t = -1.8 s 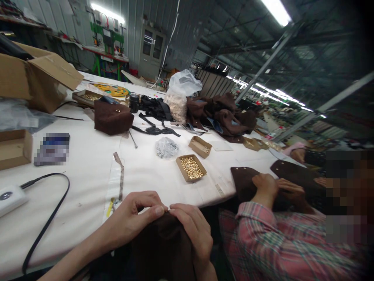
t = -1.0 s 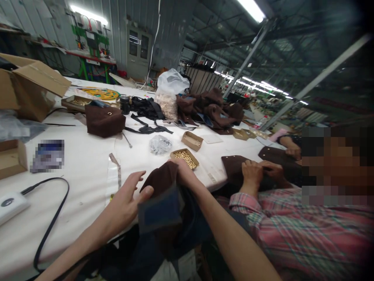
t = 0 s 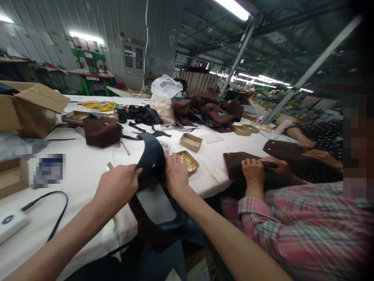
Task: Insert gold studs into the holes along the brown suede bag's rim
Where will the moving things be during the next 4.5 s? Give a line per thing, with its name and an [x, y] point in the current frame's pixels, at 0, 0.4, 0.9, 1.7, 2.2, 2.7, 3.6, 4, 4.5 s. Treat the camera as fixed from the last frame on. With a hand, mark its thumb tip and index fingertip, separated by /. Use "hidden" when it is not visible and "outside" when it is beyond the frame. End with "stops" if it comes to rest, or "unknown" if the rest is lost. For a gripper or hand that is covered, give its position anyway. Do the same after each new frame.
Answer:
brown suede bag with blue lining: [157, 191] [157, 195] [157, 204] [156, 208] [145, 211] [153, 212] [155, 235] [150, 239] [147, 243]
left hand: [140, 171]/[135, 180] [141, 173]/[144, 177] [134, 190]/[139, 166] [134, 175]/[136, 176] [130, 175]/[136, 174] [144, 196]/[153, 197] [136, 242]/[150, 222] [134, 265]/[150, 243] [132, 262]/[146, 251]
right hand: [170, 169]/[168, 152] [142, 177]/[124, 154] [147, 177]/[142, 175] [145, 177]/[141, 177] [148, 181]/[139, 179] [160, 190]/[152, 182] [180, 224]/[164, 215] [178, 235]/[167, 229] [176, 239]/[160, 229]

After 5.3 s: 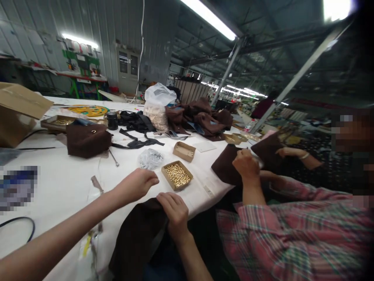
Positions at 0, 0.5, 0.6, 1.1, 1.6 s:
brown suede bag with blue lining: [140, 238] [148, 216] [149, 215] [157, 236] outside
small gold stud: hidden hidden hidden [166, 187] [159, 231]
left hand: [157, 180]/[155, 189] [179, 177]/[175, 173] [181, 175]/[176, 173] [168, 188]/[167, 189] [161, 236]/[159, 232]
right hand: [165, 205]/[158, 197] [160, 200]/[156, 197] [161, 199]/[156, 197] [174, 210]/[169, 206] [175, 246]/[168, 240]

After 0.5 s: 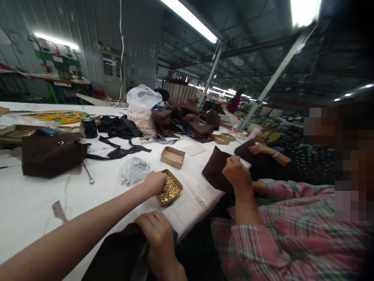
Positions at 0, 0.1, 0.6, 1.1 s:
brown suede bag with blue lining: [122, 256] [122, 255] outside outside
small gold stud: hidden hidden [147, 210] outside
left hand: [166, 189]/[162, 186] [168, 187]/[163, 185] [148, 212]/[148, 212] outside
right hand: [139, 228]/[135, 225] [140, 227]/[135, 225] [156, 243]/[148, 240] outside

